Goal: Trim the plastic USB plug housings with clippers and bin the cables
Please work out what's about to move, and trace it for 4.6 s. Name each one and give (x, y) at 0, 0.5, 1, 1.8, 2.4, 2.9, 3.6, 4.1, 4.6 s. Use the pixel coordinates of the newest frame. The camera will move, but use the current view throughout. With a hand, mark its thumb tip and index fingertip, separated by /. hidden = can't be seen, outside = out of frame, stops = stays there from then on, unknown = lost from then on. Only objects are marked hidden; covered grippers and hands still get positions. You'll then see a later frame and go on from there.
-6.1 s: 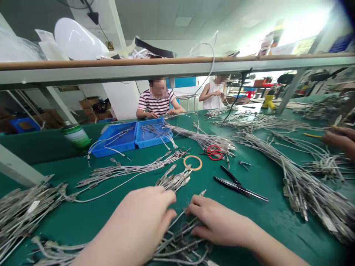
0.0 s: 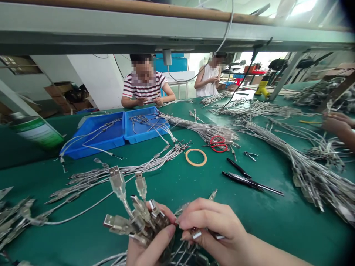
bunch of silver USB cables with clear plugs: (149, 225) (147, 231) (151, 233) (147, 228) (137, 223) (136, 226) (141, 226) (159, 237) (160, 236)
right hand: (188, 234)/(179, 231) (192, 229)/(181, 235) (182, 238)/(180, 224) (182, 238)/(173, 230) outside/(183, 254) (183, 256)/outside outside/(186, 235) (191, 234)/(176, 214) (187, 249)/(186, 237)

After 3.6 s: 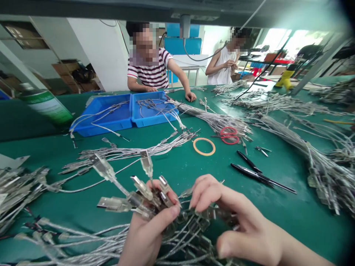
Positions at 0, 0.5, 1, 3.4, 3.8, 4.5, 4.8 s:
bunch of silver USB cables with clear plugs: (151, 203) (168, 216) (169, 215) hidden hidden (171, 207) (167, 211)
slim metal trimming blade: (269, 182) (269, 182) (269, 182) (258, 170) (262, 151) hidden hidden
black-handled clippers: (253, 171) (253, 171) (253, 171) (253, 171) (249, 164) (253, 169) (253, 169)
left hand: (177, 202)/(166, 193) (197, 215)/(188, 204) (199, 218)/(189, 211) unknown
right hand: (216, 258)/(199, 218) (203, 217)/(190, 197) (198, 231)/(199, 220) (256, 173)/(260, 175) (253, 156)/(246, 159) (195, 220)/(189, 221) (216, 196)/(202, 202)

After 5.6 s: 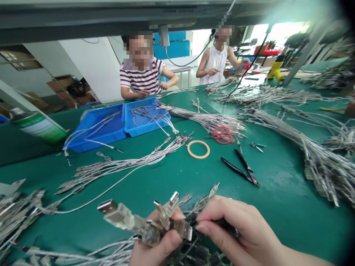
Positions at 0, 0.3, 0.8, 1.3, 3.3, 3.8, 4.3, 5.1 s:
bunch of silver USB cables with clear plugs: (162, 229) (162, 230) (163, 228) (163, 227) hidden hidden (163, 222) (158, 218)
right hand: (200, 223)/(201, 234) (198, 234)/(202, 240) (195, 235)/(199, 245) (196, 227)/(199, 236) unknown

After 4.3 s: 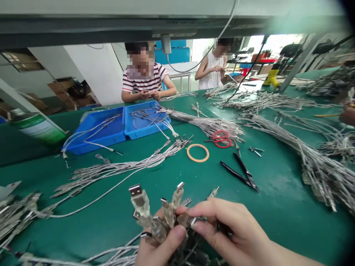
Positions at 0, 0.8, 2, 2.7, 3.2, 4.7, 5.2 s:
bunch of silver USB cables with clear plugs: (164, 225) (158, 222) (154, 227) (171, 242) (177, 237) (181, 253) (182, 259)
right hand: (197, 224)/(190, 216) (191, 251)/(183, 244) (195, 251)/(185, 261) (203, 233)/(193, 210) (208, 249)/(189, 222) (201, 248)/(190, 248) (202, 252)/(195, 240)

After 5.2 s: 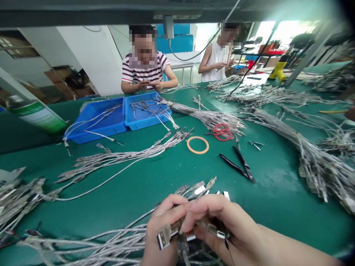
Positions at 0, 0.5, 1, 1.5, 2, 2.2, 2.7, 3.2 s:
bunch of silver USB cables with clear plugs: (179, 236) (181, 239) (186, 243) (186, 244) (188, 244) (189, 245) (187, 225) (185, 217)
slim metal trimming blade: (225, 240) (225, 243) (225, 244) (221, 251) (224, 255) (225, 256) (278, 233) hidden
left hand: (191, 205)/(198, 215) (194, 211)/(197, 217) (195, 220)/(209, 224) (199, 225)/(208, 227) (199, 232)/(211, 232) (200, 227)/(212, 230) (194, 211)/(202, 197) (193, 205)/(198, 194)
right hand: (197, 231)/(191, 219) (199, 228)/(193, 217) (203, 230)/(186, 233) (197, 259)/(178, 234) (187, 252)/(187, 249) (187, 256)/(187, 250) (233, 215)/(222, 217) outside

